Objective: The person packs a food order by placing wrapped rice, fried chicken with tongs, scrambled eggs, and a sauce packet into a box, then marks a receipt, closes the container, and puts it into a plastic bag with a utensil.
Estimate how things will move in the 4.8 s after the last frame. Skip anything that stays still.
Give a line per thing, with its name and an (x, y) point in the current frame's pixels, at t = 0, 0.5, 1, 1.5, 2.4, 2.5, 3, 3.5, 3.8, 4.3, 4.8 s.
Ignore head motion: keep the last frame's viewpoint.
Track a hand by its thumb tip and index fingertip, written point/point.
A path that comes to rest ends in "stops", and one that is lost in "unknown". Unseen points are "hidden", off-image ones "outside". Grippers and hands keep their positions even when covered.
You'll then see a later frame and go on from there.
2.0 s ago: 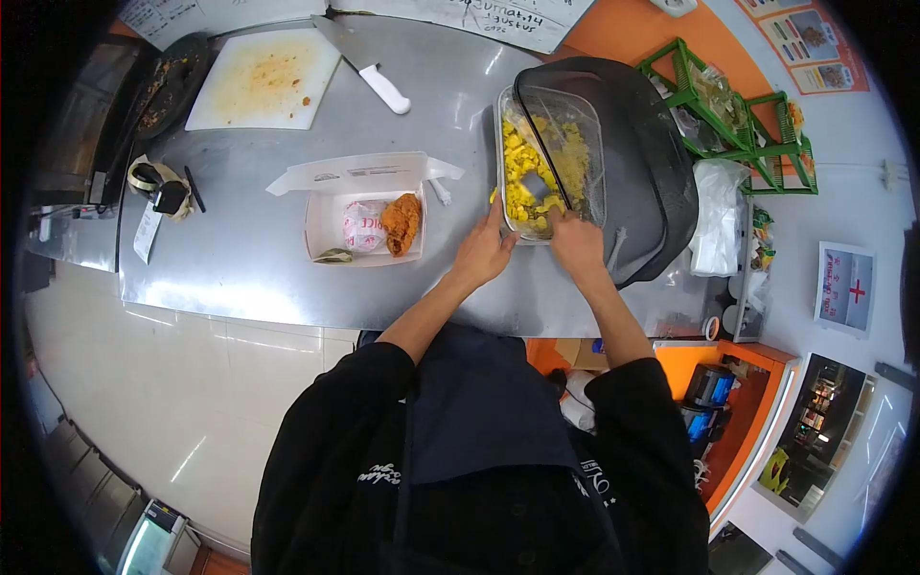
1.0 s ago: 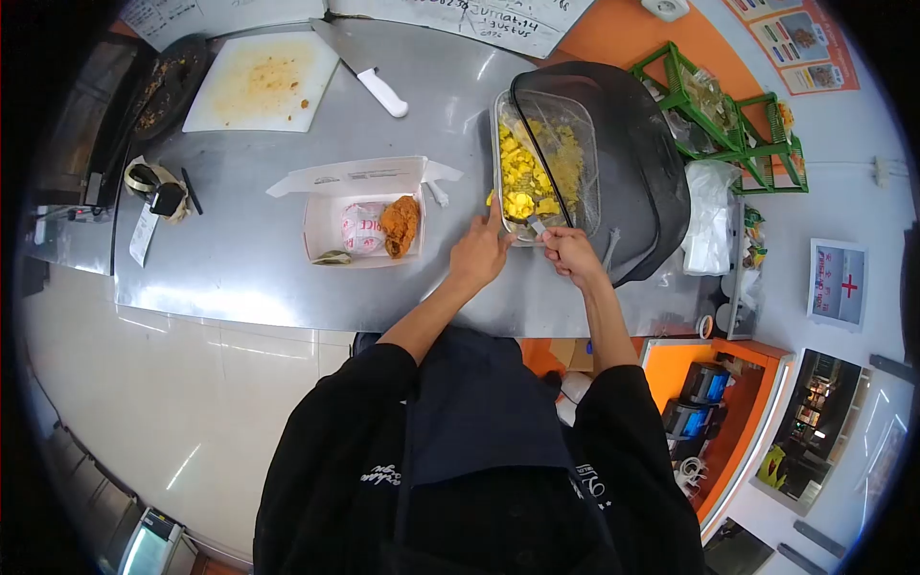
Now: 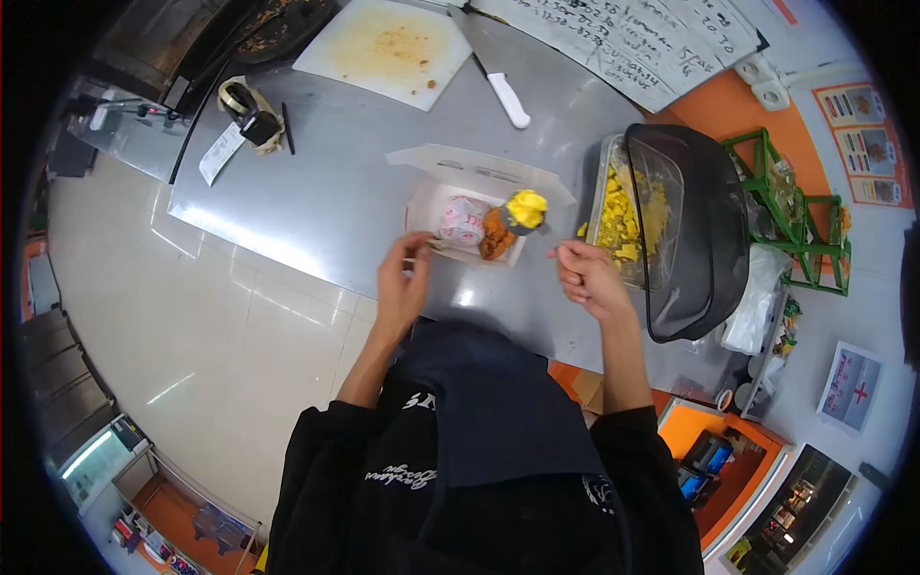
metal serving spoon: (530, 224) (442, 207) (456, 199) (620, 244) (640, 232) stops
black mesh food cover: (690, 230) (690, 230) (690, 230) (690, 230) (666, 220) (644, 211) (629, 198) stops
wrapped white plastic utensil: (670, 304) (670, 304) (670, 304) (670, 304) (670, 304) (670, 304) (670, 304) (698, 288) (755, 242) hidden hidden
left hand: (427, 251)/(427, 234) (408, 242)/(409, 229) (401, 237)/(409, 223) (447, 229)/(461, 213) (590, 195)/(594, 196) (575, 201)/(570, 198) (565, 229)/(555, 209) (570, 286)/(561, 262) (582, 325)/(567, 307) (590, 335)/(577, 316) (580, 332)/(563, 315)
right hand: (560, 247)/(549, 256) (458, 239)/(456, 222) (468, 227)/(467, 210) (629, 269)/(634, 258) (648, 323)/(643, 316) (613, 313)/(610, 310) (647, 324)/(655, 322) (697, 297)/(701, 289) (754, 254)/(759, 245) (787, 269)/(783, 266) (785, 250)/(791, 248)

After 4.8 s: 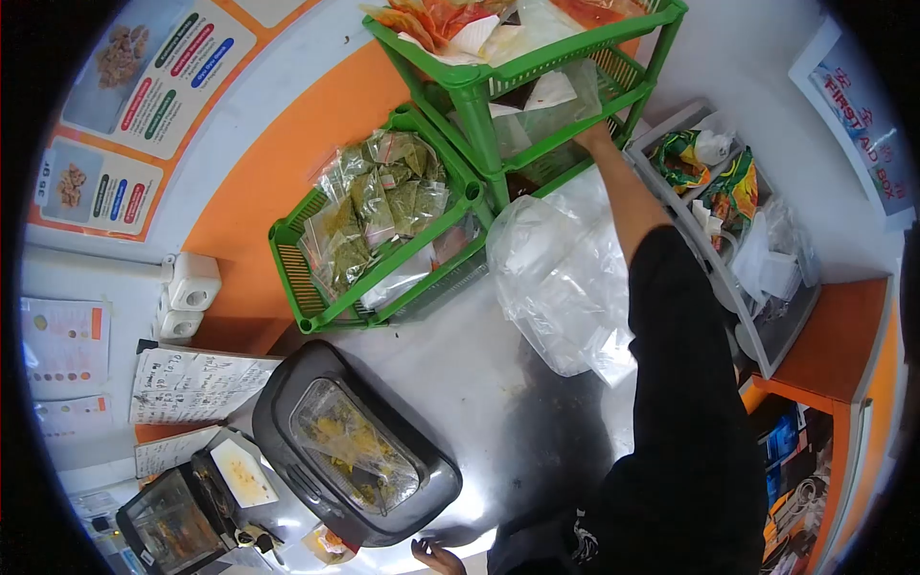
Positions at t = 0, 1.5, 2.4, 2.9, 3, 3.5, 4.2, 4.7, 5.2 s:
red-orange sauce packet: hidden outside (337, 557) (335, 555) (332, 558) stops
left hand: (432, 544)/(415, 541) outside outside/(319, 573) (315, 566)/(310, 557) (317, 570)/(307, 561) (323, 570)/(322, 565) outside/(319, 573) (288, 574)/(280, 571) (283, 564)/(284, 561)
right hand: (563, 114)/(564, 94) outside (333, 565)/(327, 561) (332, 563)/(329, 559) (328, 566)/(325, 562) (331, 568)/(331, 563) (329, 572)/(328, 569) (326, 574)/outside (270, 538)/(260, 531)

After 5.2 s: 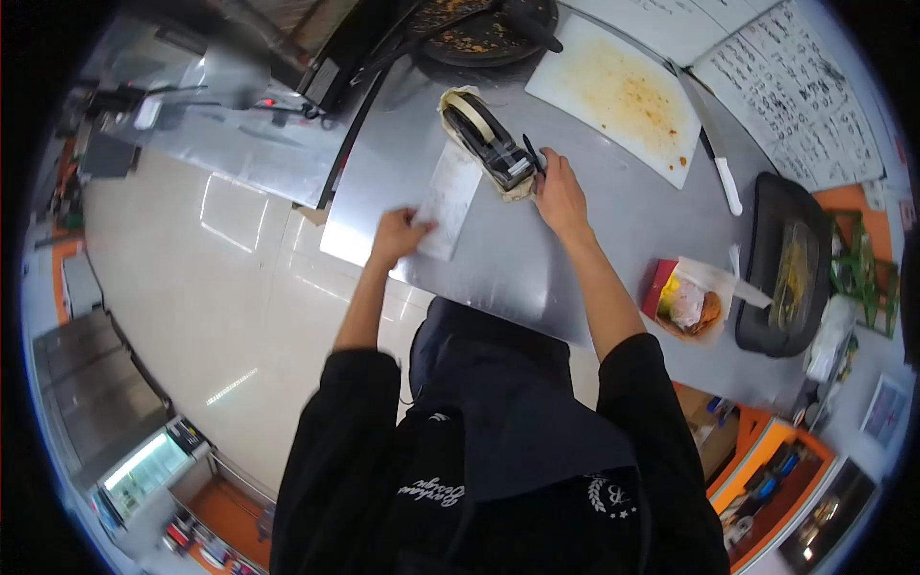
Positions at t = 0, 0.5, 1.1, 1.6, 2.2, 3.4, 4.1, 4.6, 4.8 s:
printed paper receipt: (450, 201) (565, 280) (601, 285) (592, 268) stops
black pen: (533, 155) (613, 307) (615, 319) (620, 319) (608, 316) (597, 324) stops
left hand: (434, 227)/(420, 222) (555, 289)/(561, 237) (591, 308)/(614, 262) (598, 259)/(614, 244) (595, 256)/(605, 249) stops
right hand: (539, 178)/(546, 153) (616, 302)/(621, 293) (614, 299)/(630, 302) (620, 299)/(627, 288) (592, 289)/(598, 286) (590, 292)/(599, 294) (588, 294)/(596, 296) stops

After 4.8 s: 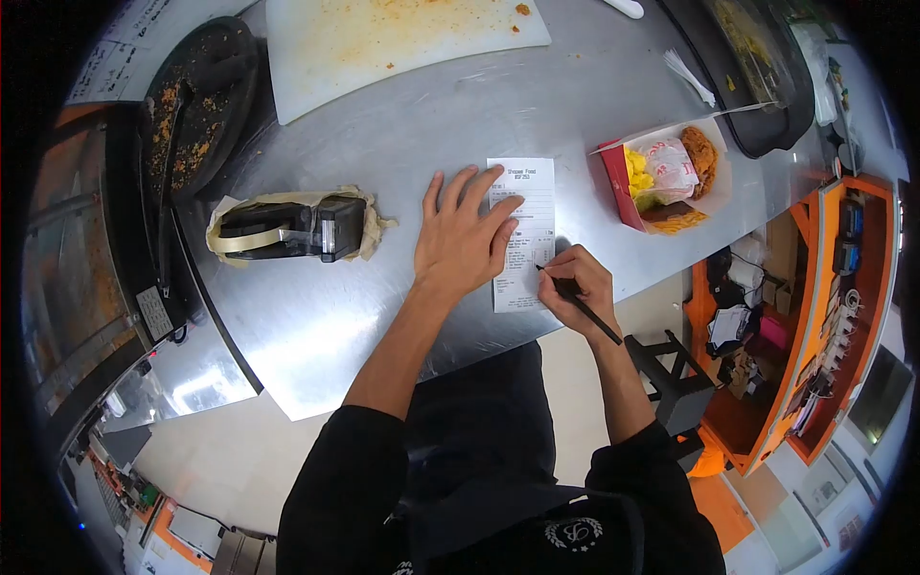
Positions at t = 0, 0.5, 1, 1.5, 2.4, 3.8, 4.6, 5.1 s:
cardboard takeout box: (664, 174) (664, 174) (664, 174) (664, 174) (664, 174) (686, 176) (701, 179) (700, 176)
black pen: (579, 303) (581, 302) (564, 258) (591, 245) (537, 202) stops
left hand: (509, 224)/(517, 202) (510, 224)/(517, 203) (509, 224)/(517, 201) (502, 222)/(516, 199) (515, 202)/(510, 168) (654, 162)/(635, 138) (653, 199)/(617, 151) (673, 217)/(638, 166)
right hand: (542, 276)/(553, 272) (544, 275)/(557, 275) (528, 239)/(538, 236) (576, 236)/(585, 218) (732, 237)/(737, 259) (725, 150)/(707, 141) (765, 173)/(748, 151) (708, 189)/(717, 184)

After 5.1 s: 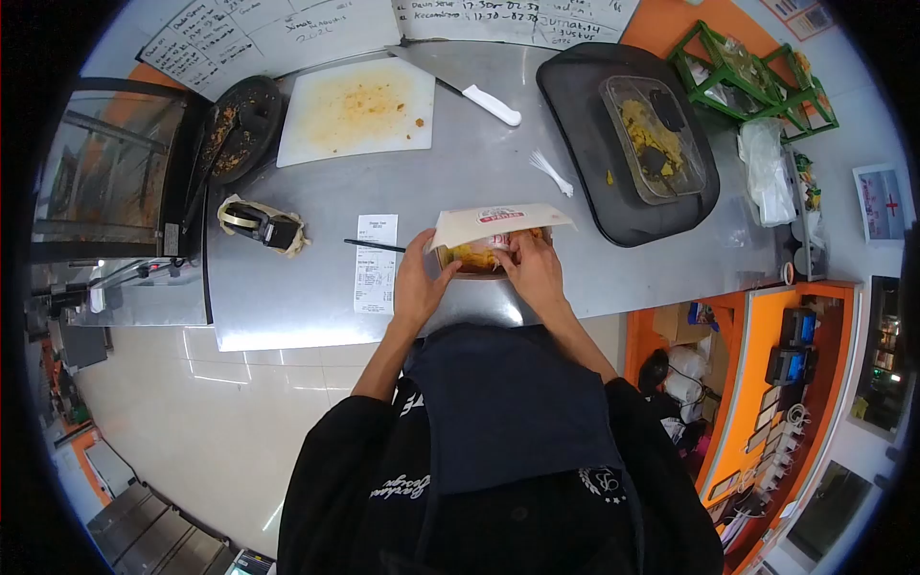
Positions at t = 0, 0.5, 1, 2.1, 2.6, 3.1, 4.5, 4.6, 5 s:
cardboard takeout box: (492, 241) (495, 245) (495, 245) (496, 245) (494, 246) (509, 260) (507, 334) stops
left hand: (456, 267)/(427, 228) (453, 258)/(441, 235) (434, 235)/(435, 238) (446, 231)/(446, 249) (459, 259)/(442, 229) (474, 288)/(454, 245) unknown
right hand: (501, 252)/(514, 250) (559, 214)/(546, 233) (558, 222)/(542, 234) (553, 229)/(541, 239) (552, 234)/(549, 217) (531, 267)/(546, 235) unknown

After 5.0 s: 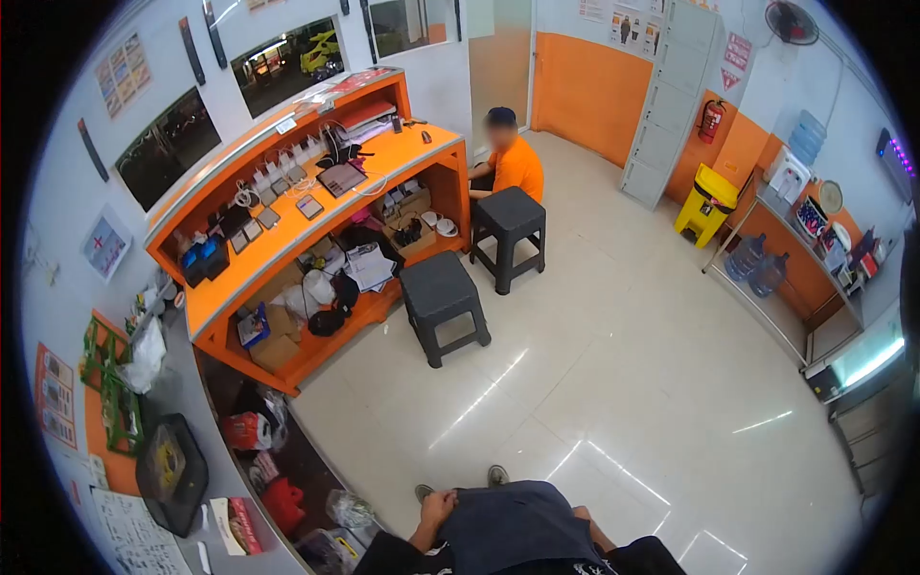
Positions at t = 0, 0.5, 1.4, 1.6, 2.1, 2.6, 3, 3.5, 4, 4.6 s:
left hand: (451, 493)/(451, 493) (441, 501)/(441, 498) (439, 505)/(442, 501) (439, 506)/(441, 501) (437, 504)/(440, 499) (437, 503)/(440, 499) (437, 503)/(440, 499) (435, 503)/(438, 499) (309, 529)/(300, 523) (215, 571)/(215, 569)
right hand: (560, 515)/(562, 517) (576, 496)/(576, 500) (575, 504)/(576, 508) (575, 504)/(576, 508) (578, 506)/(579, 509) (576, 505)/(577, 509) (574, 508)/(576, 511) (566, 502)/(569, 505) (521, 491)/(525, 489) (188, 456)/(192, 458)

